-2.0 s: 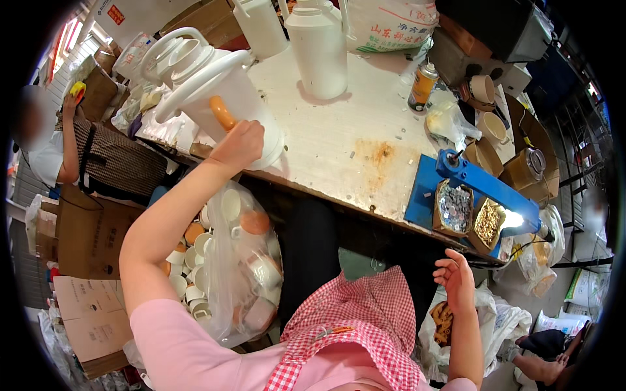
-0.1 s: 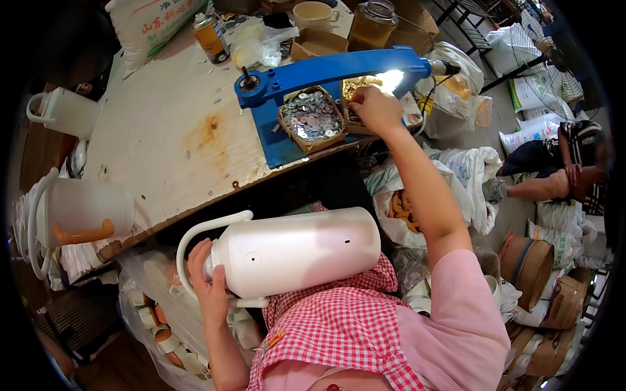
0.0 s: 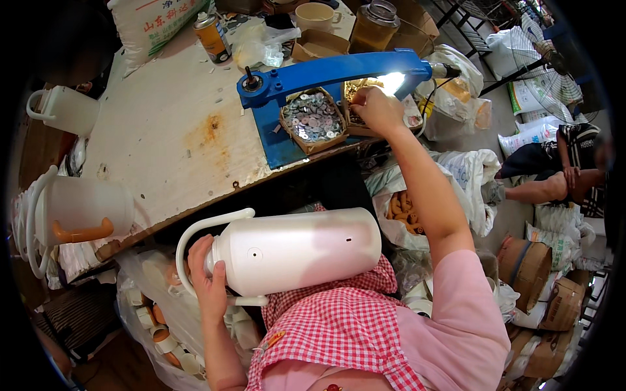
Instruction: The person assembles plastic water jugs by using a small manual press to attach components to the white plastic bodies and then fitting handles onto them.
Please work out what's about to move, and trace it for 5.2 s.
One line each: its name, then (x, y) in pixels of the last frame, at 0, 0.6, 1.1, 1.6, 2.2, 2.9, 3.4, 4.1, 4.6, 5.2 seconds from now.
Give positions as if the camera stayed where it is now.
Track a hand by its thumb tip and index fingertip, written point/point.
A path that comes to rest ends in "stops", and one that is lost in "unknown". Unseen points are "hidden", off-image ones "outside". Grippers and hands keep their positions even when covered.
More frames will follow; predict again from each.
white plastic jug body: (291, 251) (288, 251) (269, 259) (275, 255) (279, 254) (281, 262) (281, 259) (278, 255) (261, 260) (208, 114)
small metal washer: hidden hidden hidden hidden hidden hidden (308, 111) (247, 59) (249, 65) hidden
left hand: (223, 264)/(211, 241) (240, 261)/(225, 241) (250, 254)/(226, 232) (244, 260)/(224, 237) (240, 265)/(218, 243) (217, 272)/(212, 255) (218, 267)/(214, 251) (219, 264)/(215, 248) (184, 280)/(185, 267) (103, 172)/(112, 158)
right hand: (354, 106)/(357, 102) (374, 102)/(374, 95) (366, 94)/(368, 88) (372, 97)/(371, 90) (258, 59)/(253, 60) (323, 115)/(321, 111) (312, 116)/(313, 113) (265, 59)/(261, 56) (285, 81)/(281, 78) (293, 68)/(296, 58)

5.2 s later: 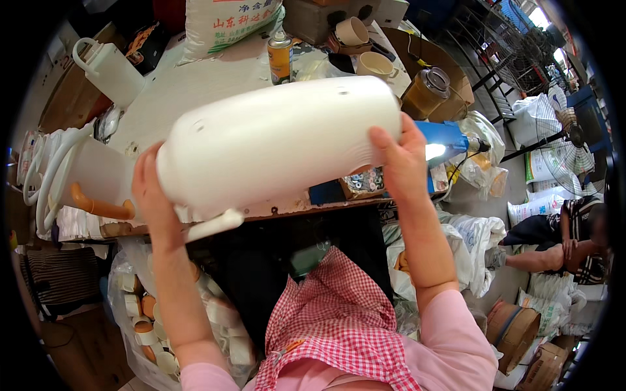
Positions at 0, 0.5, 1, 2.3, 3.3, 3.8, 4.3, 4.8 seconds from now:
white plastic jug body: (279, 142) (358, 136) (361, 135) (338, 127) (388, 140) (359, 145) stops
orange plastic handle: hidden hidden hidden hidden (474, 232) (407, 106) (396, 95) (377, 92)
left hand: (151, 158)/(163, 147) (256, 120)/(268, 111) (261, 117)/(271, 110) (289, 96)/(289, 78) (339, 123)/(328, 92) (357, 126)/(336, 94) (359, 128)/(341, 96) (355, 126)/(336, 96)
right hand: (370, 127)/(370, 115) (436, 145)/(439, 130) (438, 145)/(441, 131) (411, 248)/(413, 247) (461, 228)/(465, 210) (362, 89)/(366, 93) (359, 87)/(371, 90) (352, 104)/(375, 91)

